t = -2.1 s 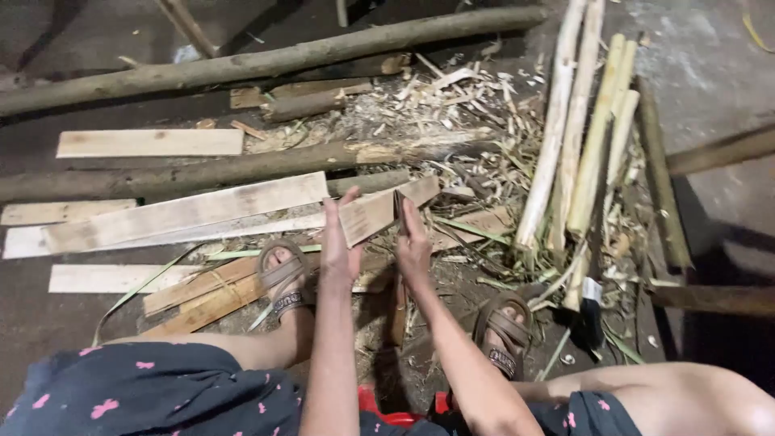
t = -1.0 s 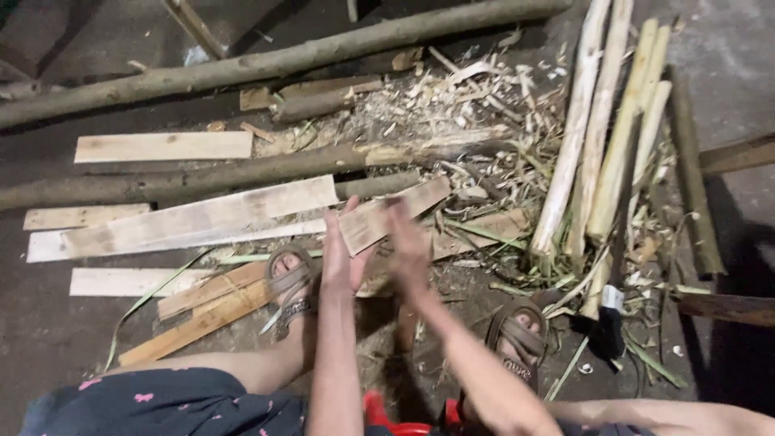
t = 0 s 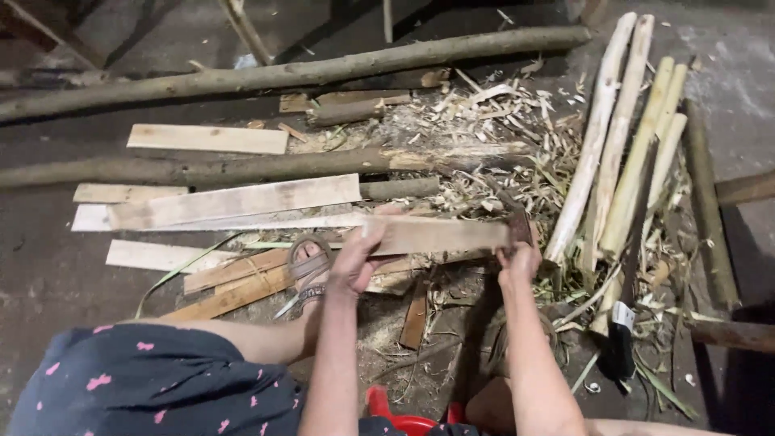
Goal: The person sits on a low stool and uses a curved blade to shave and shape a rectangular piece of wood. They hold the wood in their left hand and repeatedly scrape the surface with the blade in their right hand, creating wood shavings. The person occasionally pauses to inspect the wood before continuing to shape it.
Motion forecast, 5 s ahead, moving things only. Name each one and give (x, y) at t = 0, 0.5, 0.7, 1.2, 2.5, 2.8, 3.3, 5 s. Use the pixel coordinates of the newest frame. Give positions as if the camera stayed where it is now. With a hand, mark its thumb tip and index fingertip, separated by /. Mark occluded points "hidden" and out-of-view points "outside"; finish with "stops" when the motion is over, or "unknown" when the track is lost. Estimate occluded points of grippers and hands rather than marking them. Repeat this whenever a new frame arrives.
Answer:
pale rectangular wooden plank with a dark stain: (436, 235) (416, 225) (406, 218) (395, 215) (434, 231) (422, 230) (401, 220) (435, 115)
maroon sandpaper piece: (518, 229) (509, 230) (509, 222) (508, 207) (532, 244) stops
left hand: (384, 225)/(384, 218) (357, 220)/(350, 221) (346, 225)/(341, 219) (343, 218)/(352, 216) (413, 224)/(414, 224) (412, 237)/(416, 235) (401, 227)/(407, 231) (420, 106)/(426, 85)
right hand: (514, 242)/(532, 232) (513, 239)/(519, 233) (514, 234)/(517, 226) (503, 225)/(514, 204) (771, 327)/(767, 313) outside (606, 398)/(637, 386) unknown

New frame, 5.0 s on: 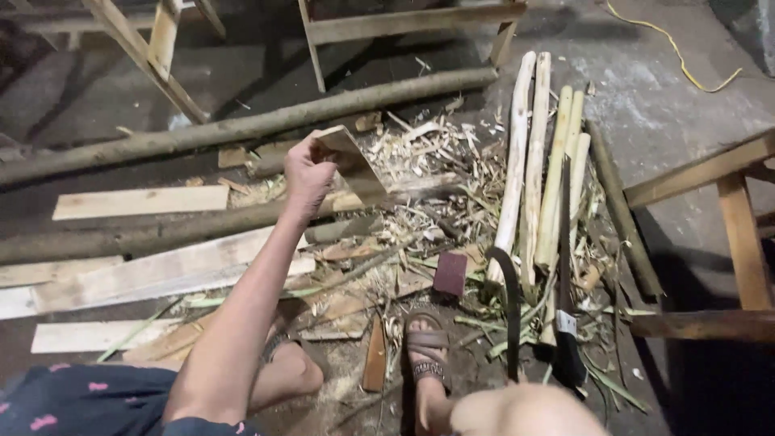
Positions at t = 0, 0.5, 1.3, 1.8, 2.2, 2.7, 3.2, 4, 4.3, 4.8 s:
pale rectangular wooden plank with a dark stain: (354, 165) (351, 149) (356, 151) (362, 146) (357, 148) (358, 140) (318, 137) (319, 141) (314, 131) (317, 125)
curved billhook blade: hidden (429, 250) (416, 207) (385, 149) (376, 154) (375, 136) (428, 169) (414, 194) (415, 206) (416, 215)
left hand: (339, 158)/(340, 140) (328, 131)/(338, 125) (330, 132)/(343, 122) (345, 135)/(358, 125) (341, 136)/(353, 128) (339, 111)/(343, 109) (273, 98)/(279, 100) (290, 130)/(296, 115) (285, 101)/(289, 105) (285, 91)/(287, 95)

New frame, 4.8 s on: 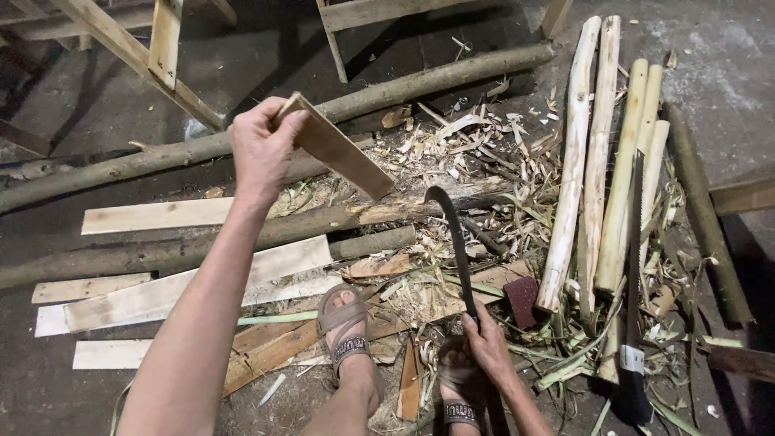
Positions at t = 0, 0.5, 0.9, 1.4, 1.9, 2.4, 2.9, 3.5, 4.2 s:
pale rectangular wooden plank with a dark stain: (340, 150) (362, 172) (355, 177) (333, 188) (339, 188) (346, 170) (377, 176) (382, 162) (379, 156)
curved billhook blade: (460, 254) (457, 260) (459, 258) (460, 260) (460, 259) (473, 240) (466, 232) (426, 201) (414, 183)
left hand: (301, 113)/(304, 118) (256, 167)/(255, 169) (257, 179)/(256, 178) (255, 180)/(249, 162) (297, 165)/(275, 166) (324, 161)/(331, 149) (356, 157)/(355, 147) (373, 164)/(374, 166) (371, 165)/(373, 162)
right hand: (466, 316)/(469, 291) (465, 318)/(467, 298) (466, 318)/(467, 298) (466, 320)/(470, 299) (470, 325)/(479, 292) (477, 317)/(491, 282) (473, 309)/(485, 275) (446, 284)/(451, 250) (437, 269)/(438, 234)

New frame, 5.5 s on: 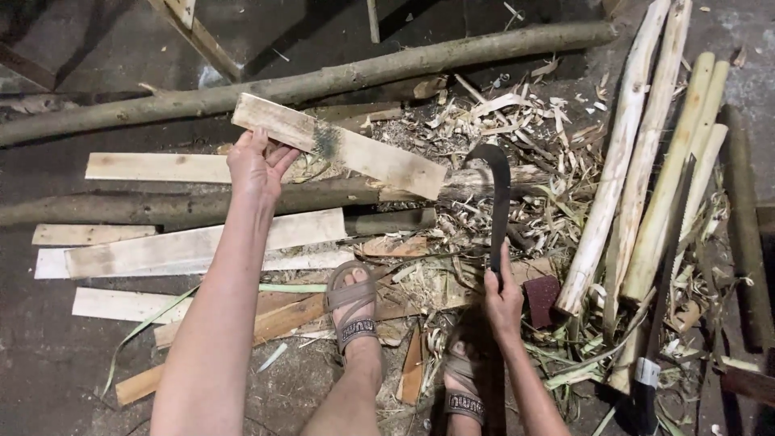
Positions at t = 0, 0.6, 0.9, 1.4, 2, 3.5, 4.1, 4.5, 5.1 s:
pale rectangular wooden plank with a dark stain: (339, 147) (373, 172) (399, 194) (382, 207) (351, 168) (365, 144) (399, 240) (408, 219) (393, 189)
curved billhook blade: (500, 212) (513, 185) (527, 178) (487, 231) (495, 237) (500, 233) (512, 233) (511, 211) (511, 237)
left hand: (260, 125)/(264, 123) (288, 153)/(288, 157) (311, 170)/(312, 170) (329, 154)/(327, 146) (300, 134)/(296, 122) (309, 116)/(301, 107) (249, 199)/(251, 184) (287, 191)/(279, 178) (286, 199)/(272, 192)
right hand: (485, 273)/(502, 241) (487, 249)/(486, 261) (491, 250)/(497, 257) (463, 302)/(468, 307) (472, 311)/(473, 309) (487, 305)/(485, 290) (500, 300)/(497, 287) stops

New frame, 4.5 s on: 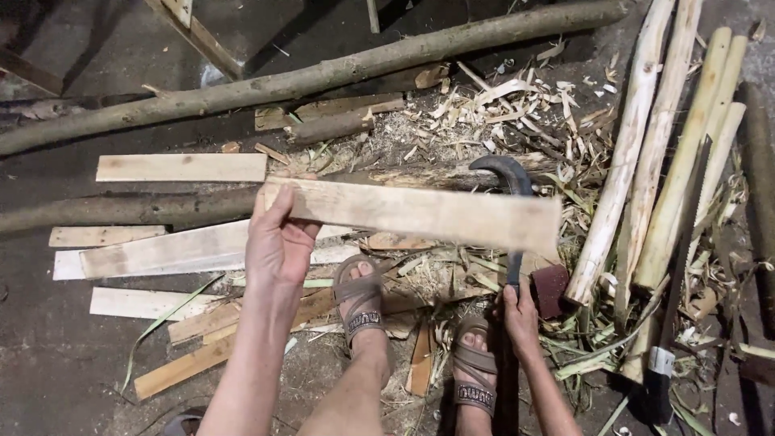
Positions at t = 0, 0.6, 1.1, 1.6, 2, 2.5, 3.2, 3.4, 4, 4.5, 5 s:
pale rectangular wooden plank with a dark stain: (412, 212) (396, 182) (373, 173) (391, 151) (416, 142) (409, 140) (411, 127) (405, 123) (402, 119) (396, 127) (402, 129)
curved billhook blade: (518, 200) (519, 227) (519, 221) (511, 207) (459, 187) (459, 166) (451, 173) (483, 134) (447, 176) (437, 164) (452, 189)
left hand: (288, 188)/(281, 175) (289, 196)/(275, 190) (331, 200)/(299, 168) (350, 146)/(351, 141) (376, 127)/(387, 114) (392, 127)/(402, 128) (394, 118)/(408, 115) (381, 120)/(397, 112) (386, 111)/(398, 99) (386, 116)/(392, 99) (383, 129)/(395, 103)
right hand: (511, 285)/(507, 278) (508, 286)/(505, 278) (504, 288)/(510, 273) (510, 297)/(521, 264) (478, 287)/(488, 258) (484, 283)/(492, 252) (476, 269)/(477, 233) (488, 259)/(492, 219) (466, 260)/(467, 223) (457, 259)/(459, 217) (466, 265)/(466, 228)

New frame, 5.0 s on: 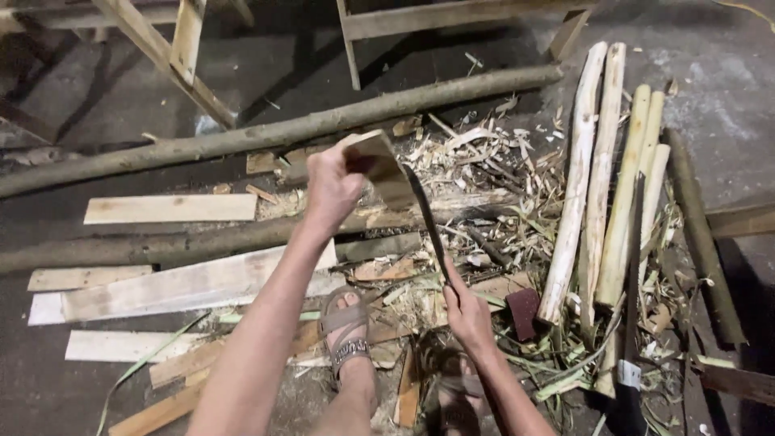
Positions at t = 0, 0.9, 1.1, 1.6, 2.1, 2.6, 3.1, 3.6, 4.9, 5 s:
pale rectangular wooden plank with a dark stain: (383, 168) (374, 162) (378, 170) (373, 166) (374, 167) (373, 164) (372, 167) (378, 166) (365, 154) (362, 153)
curved billhook blade: (427, 220) (422, 212) (428, 219) (428, 209) (429, 208) (420, 203) (418, 213) (432, 226) (426, 221) (426, 218)
left hand: (366, 169)/(377, 147) (370, 158)/(374, 143) (370, 161)/(376, 145) (367, 157)/(366, 143) (369, 158)/(368, 144) (363, 158)/(364, 149) (368, 157)/(366, 141) (369, 160)/(370, 149) (374, 175)/(372, 168) (370, 175)/(367, 168)

